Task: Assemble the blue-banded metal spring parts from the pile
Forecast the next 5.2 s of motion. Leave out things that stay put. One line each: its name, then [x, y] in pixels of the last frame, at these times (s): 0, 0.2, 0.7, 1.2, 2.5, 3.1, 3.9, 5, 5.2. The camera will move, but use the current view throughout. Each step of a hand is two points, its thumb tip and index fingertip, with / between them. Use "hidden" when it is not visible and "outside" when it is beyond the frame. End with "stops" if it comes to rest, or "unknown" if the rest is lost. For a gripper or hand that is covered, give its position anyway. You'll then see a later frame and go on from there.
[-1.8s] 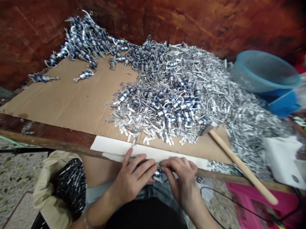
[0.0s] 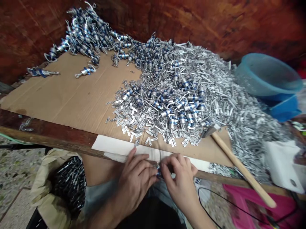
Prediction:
wooden-handled hammer: [238, 164] [238, 164] [238, 165] [212, 207] [240, 168] [240, 168] [252, 174] stops
blue-banded metal spring part: hidden hidden hidden hidden hidden [125, 104] [144, 155] [164, 169] [163, 168]
left hand: [159, 174]/[159, 173] [159, 175]/[159, 173] [159, 175]/[159, 173] [159, 175]/[159, 173] [71, 187]/[67, 180] [130, 104]/[128, 100] [143, 157]/[147, 151] [165, 171]/[166, 166] [164, 171]/[166, 158]
right hand: [165, 165]/[163, 167] [162, 165]/[161, 167] [217, 140]/[220, 139] [191, 189]/[183, 173] [220, 146]/[220, 139] [224, 148]/[222, 144] [174, 141]/[175, 141] [175, 145]/[175, 149] [173, 171]/[172, 175]

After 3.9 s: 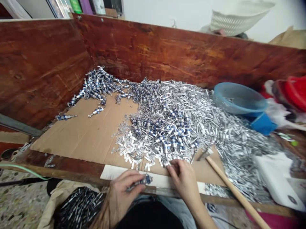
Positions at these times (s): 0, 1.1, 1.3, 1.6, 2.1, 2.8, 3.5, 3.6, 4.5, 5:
wooden-handled hammer: [232, 188] [232, 188] [232, 188] [232, 188] [232, 188] [232, 188] [232, 188] [232, 188] [235, 194] [202, 218]
blue-banded metal spring part: [143, 181] [161, 193] [160, 192] [164, 195] [162, 196] [159, 200] [159, 195] stops
left hand: [143, 183]/[146, 177] [161, 195]/[162, 189] [160, 194]/[162, 182] [160, 195]/[164, 195] [161, 196]/[163, 200] [156, 203]/[160, 194] [155, 200]/[161, 198] stops
right hand: [169, 164]/[170, 165] [170, 169]/[170, 172] [169, 194]/[168, 198] [171, 198]/[170, 192] [170, 195]/[164, 191] [165, 196]/[162, 199] [159, 162]/[156, 165] [166, 169]/[163, 172] [209, 164]/[213, 164] [177, 204]/[169, 193]

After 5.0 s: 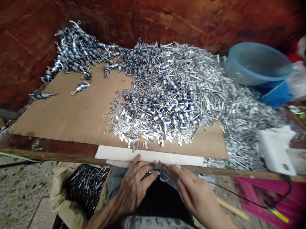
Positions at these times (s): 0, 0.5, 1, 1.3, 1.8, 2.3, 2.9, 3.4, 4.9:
wooden-handled hammer: [201, 191] [233, 160] [229, 158] stops
blue-banded metal spring part: [158, 172] [158, 172] [144, 166] [148, 168] [154, 171] [156, 180] [155, 172] [153, 172] [152, 171]
left hand: [154, 175]/[160, 173] [155, 174]/[162, 173] [137, 172]/[144, 167] [146, 170]/[148, 161] [149, 170]/[151, 171] [154, 178]/[158, 173] [152, 173]/[156, 166] [152, 173]/[153, 172] [151, 172]/[152, 175]
right hand: [175, 178]/[167, 168] [206, 136]/[209, 131] [153, 143]/[152, 146] [160, 171]/[156, 174] [164, 170]/[161, 170] [161, 172]/[160, 176] [152, 140]/[153, 141] [158, 167]/[155, 167] [158, 165]/[159, 157]

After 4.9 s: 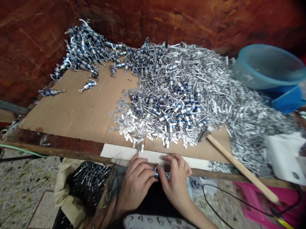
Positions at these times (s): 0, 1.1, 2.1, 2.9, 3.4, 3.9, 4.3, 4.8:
wooden-handled hammer: [237, 164] [237, 164] [205, 199] [244, 165] stops
blue-banded metal spring part: [156, 172] [159, 174] [157, 175] [158, 178] [157, 173] [163, 173] [161, 174] [160, 178]
left hand: [155, 174]/[156, 176] [157, 175]/[156, 175] [156, 175]/[157, 175] [155, 179]/[158, 178] [155, 175]/[158, 173] [160, 174]/[162, 174] [157, 170]/[158, 173] [159, 181]/[161, 173]
right hand: [162, 166]/[163, 159] [204, 140]/[209, 134] [176, 181]/[168, 168] [191, 142]/[187, 139] [168, 145]/[169, 147] [168, 180]/[170, 171] [169, 171]/[167, 172] [165, 171]/[163, 175]

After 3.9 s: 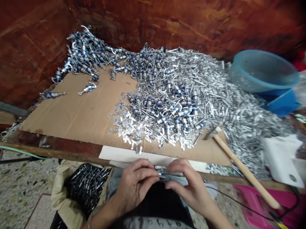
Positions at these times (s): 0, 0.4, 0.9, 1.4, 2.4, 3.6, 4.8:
wooden-handled hammer: [241, 166] [241, 166] [241, 166] [241, 166] [241, 166] [218, 191] [236, 158]
blue-banded metal spring part: [160, 174] [158, 176] [158, 180] [156, 177] [156, 177] [157, 177] [145, 176]
left hand: [157, 176]/[160, 175] [154, 171]/[156, 174] [157, 182]/[159, 175] [154, 179]/[158, 170] [153, 178]/[154, 177] [154, 178]/[155, 177] [140, 173]/[144, 171]
right hand: [166, 182]/[167, 173] [166, 173]/[165, 174] [163, 173]/[161, 177] [145, 150]/[143, 151] [160, 167]/[158, 171] [191, 169]/[185, 163] [164, 146]/[163, 147]

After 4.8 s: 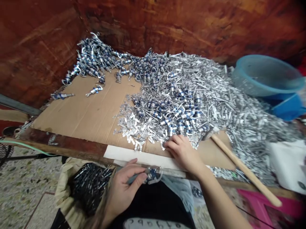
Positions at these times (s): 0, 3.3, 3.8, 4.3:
blue-banded metal spring part: [149, 176] hidden hidden [176, 188]

